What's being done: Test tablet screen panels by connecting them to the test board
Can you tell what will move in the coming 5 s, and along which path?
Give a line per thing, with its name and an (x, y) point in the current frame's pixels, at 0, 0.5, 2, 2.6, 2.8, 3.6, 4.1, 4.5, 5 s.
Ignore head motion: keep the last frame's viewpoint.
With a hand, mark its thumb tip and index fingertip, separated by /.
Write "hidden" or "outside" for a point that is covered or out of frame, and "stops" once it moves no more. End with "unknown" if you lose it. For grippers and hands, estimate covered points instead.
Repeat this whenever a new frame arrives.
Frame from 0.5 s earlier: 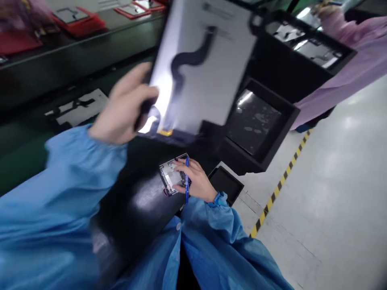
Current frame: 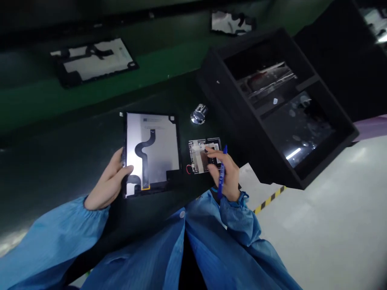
blue pen: (222, 172) (181, 187) (176, 146) (209, 160) (209, 161) (209, 161) (202, 158) (198, 171) (191, 170)
small test circuit board: (205, 155) (193, 154) (193, 154) (203, 160) (204, 160) (203, 160) (204, 160) (205, 160) (208, 161)
left hand: (132, 162)/(128, 144) (140, 164)/(148, 145) (155, 150)/(160, 144) (183, 159)/(184, 158) (184, 160)/(185, 160) (182, 160)/(184, 159) (184, 159)/(185, 159) (116, 170)/(116, 147) (106, 156)/(127, 161)
right hand: (207, 165)/(207, 155) (153, 171)/(164, 179) (150, 149)/(168, 142) (197, 145)/(194, 140) (197, 145)/(193, 141) (196, 148)/(193, 143) (188, 156)/(189, 142) (185, 189)/(184, 144) (182, 194)/(177, 143)

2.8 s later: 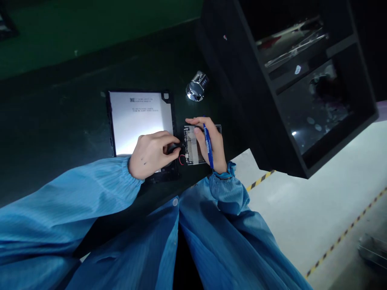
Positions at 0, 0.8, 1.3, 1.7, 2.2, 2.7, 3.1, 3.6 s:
tablet screen panel: (141, 131) (141, 131) (141, 131) (141, 131) (137, 142) (203, 134) (144, 142) hidden
blue pen: (209, 147) (208, 147) (200, 143) (195, 158) (187, 157) (252, 153) (202, 161) (220, 149)
left hand: (178, 146)/(180, 145) (177, 145)/(179, 145) (179, 145)/(180, 144) (90, 159)/(87, 129) (75, 141)/(106, 146) (142, 139)/(161, 142) (114, 131)/(131, 129) unknown
right hand: (195, 128)/(190, 123) (193, 131)/(190, 124) (184, 140)/(184, 124) (180, 177)/(178, 126) (177, 182)/(170, 124) (218, 132)/(227, 93) (181, 143)/(180, 113) (212, 133)/(208, 141)

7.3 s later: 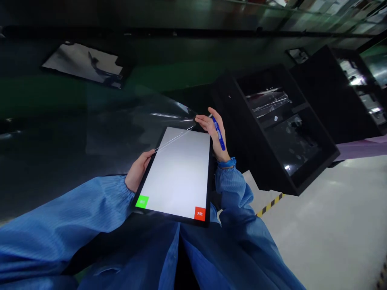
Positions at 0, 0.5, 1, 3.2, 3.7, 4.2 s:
tablet screen panel: (179, 173) (179, 174) (177, 161) hidden hidden outside
blue pen: (218, 133) (218, 132) (240, 138) (201, 171) (221, 141) (219, 139)
clear protective film: (138, 125) (139, 125) (168, 167) hidden hidden hidden
right hand: (209, 124)/(207, 107) (210, 123)/(205, 113) (237, 119)/(229, 121) (198, 167)/(198, 164) (215, 135)/(214, 129) (212, 129)/(213, 122)

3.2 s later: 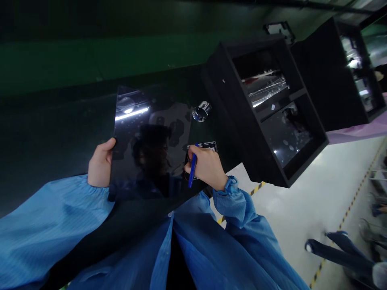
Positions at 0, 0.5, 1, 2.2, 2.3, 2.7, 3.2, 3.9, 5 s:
tablet screen panel: hidden hidden outside (41, 45) stops
tablet screen panel: (261, 78) (261, 78) (261, 78) (269, 76) (288, 64) hidden (151, 131) (155, 146) (155, 147)
blue pen: (193, 167) (215, 134) (212, 132) (220, 176) (219, 177) (222, 175) (213, 169) (207, 186) (200, 171)
right hand: (189, 163)/(189, 160) (208, 127)/(207, 120) (204, 121)/(205, 112) (223, 158)/(219, 159) (222, 158)/(218, 158) (221, 159)/(219, 158) (200, 164)/(204, 152) (173, 164)/(175, 171) (175, 149)/(173, 146)

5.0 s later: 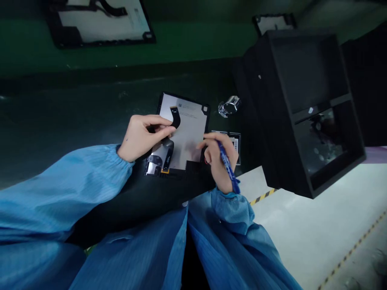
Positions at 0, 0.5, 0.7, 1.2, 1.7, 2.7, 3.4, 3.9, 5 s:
tablet screen panel: (178, 135) (178, 135) (178, 135) (178, 135) (178, 135) (178, 135) (178, 135) (219, 158) (172, 140)
blue pen: (228, 167) (233, 152) (237, 154) (234, 161) (234, 159) (225, 154) (214, 160) (280, 167) (238, 157)
small test circuit board: (225, 148) (225, 148) (225, 148) (225, 149) (227, 150) (230, 150) (235, 152) (235, 152) (224, 152)
left hand: (175, 129)/(174, 129) (202, 139)/(201, 148) (208, 146)/(209, 143) (206, 145)/(206, 144) (207, 147)/(206, 146) (208, 146)/(207, 146) (139, 134)/(150, 133) (204, 106)/(221, 115) (148, 127)/(161, 127)
right hand: (206, 141)/(202, 139) (203, 136)/(201, 137) (212, 141)/(207, 142) (225, 140)/(219, 136) (224, 140)/(219, 139) (215, 143)/(217, 134) (196, 178)/(209, 129) (262, 160)/(265, 114) (233, 143)/(229, 149)

